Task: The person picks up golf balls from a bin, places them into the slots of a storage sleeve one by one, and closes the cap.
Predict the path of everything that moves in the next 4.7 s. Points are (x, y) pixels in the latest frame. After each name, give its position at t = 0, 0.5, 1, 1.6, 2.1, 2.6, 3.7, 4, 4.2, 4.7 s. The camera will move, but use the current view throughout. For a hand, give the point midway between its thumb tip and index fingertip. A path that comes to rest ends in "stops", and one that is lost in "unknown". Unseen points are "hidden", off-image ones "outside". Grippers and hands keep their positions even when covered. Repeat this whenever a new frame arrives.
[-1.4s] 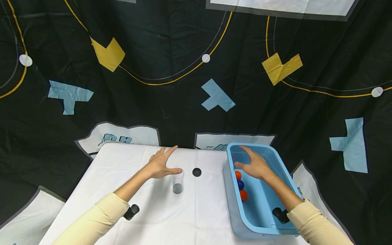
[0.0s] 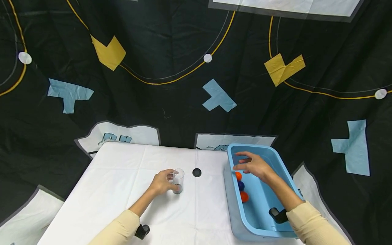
clear plastic sleeve tube: (178, 181) (178, 181) (181, 177) (182, 178) (181, 178) (181, 177) (181, 176) (183, 176) stops
orange golf ball: (244, 197) (244, 197) (244, 197) (244, 197) (244, 197) (245, 197) (249, 178) (246, 165) (236, 161) (212, 161)
left hand: (179, 182) (181, 182) (184, 178) (185, 179) (184, 180) (184, 179) (186, 178) (187, 178) stops
right hand: (236, 161) (242, 160) (247, 169) (248, 181) (245, 189) (244, 194) (247, 174) (243, 162) (235, 157) (211, 156)

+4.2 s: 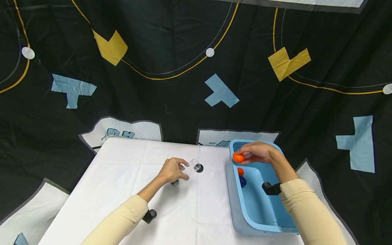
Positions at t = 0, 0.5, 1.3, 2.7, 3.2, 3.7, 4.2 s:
orange golf ball: (238, 157) (214, 157) (201, 162) (174, 178) (174, 179) (173, 179) hidden
right hand: (237, 154) (213, 152) (200, 158) (225, 148) (247, 159) (247, 172) (246, 178)

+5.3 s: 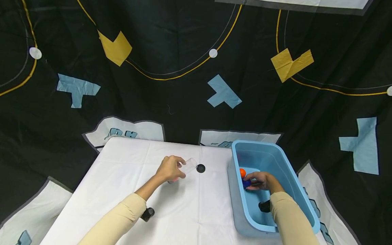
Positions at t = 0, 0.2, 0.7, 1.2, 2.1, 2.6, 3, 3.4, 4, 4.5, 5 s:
blue golf ball: (247, 184) (248, 177) (249, 161) (234, 150) (207, 159) (202, 161) (194, 166) (186, 169) stops
right hand: (248, 179) (250, 175) (249, 157) (233, 148) (206, 157) (201, 160) (201, 159) (217, 149) (249, 154) (249, 165) (246, 169)

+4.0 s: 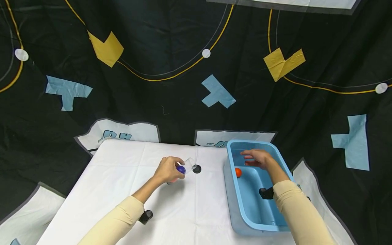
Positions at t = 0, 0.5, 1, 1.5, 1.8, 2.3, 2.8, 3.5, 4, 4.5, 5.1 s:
orange golf ball: (238, 173) (238, 173) (238, 173) (238, 173) (238, 174) (239, 174) (243, 165) (241, 149) (221, 148) (203, 158) (196, 161)
right hand: (244, 153) (244, 165) (241, 168) (240, 170) (240, 171) (240, 171) (246, 162) (240, 146) (221, 146) (202, 156) (195, 159)

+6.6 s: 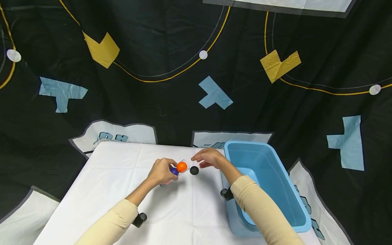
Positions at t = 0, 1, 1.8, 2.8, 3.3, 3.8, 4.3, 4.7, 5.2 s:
clear plastic sleeve tube: (174, 173) (168, 174) (168, 173) (169, 173) (168, 173) (172, 175) (175, 176) (179, 177) (181, 178)
blue golf ball: (174, 172) (168, 173) (168, 173) (169, 172) (168, 172) (172, 175) (175, 175) (179, 175) (182, 177)
orange golf ball: (182, 167) (175, 167) (175, 167) (175, 167) (176, 168) (179, 170) (183, 171) (187, 172) (188, 173)
black round cap: (194, 170) (193, 172) (194, 170) (192, 161) (191, 162) (193, 168) stops
left hand: (179, 173) (173, 174) (172, 174) (173, 174) (173, 174) (177, 176) (180, 177) (184, 178) (187, 179)
right hand: (193, 158) (195, 165) (195, 171) (193, 162) (192, 164) (194, 170) stops

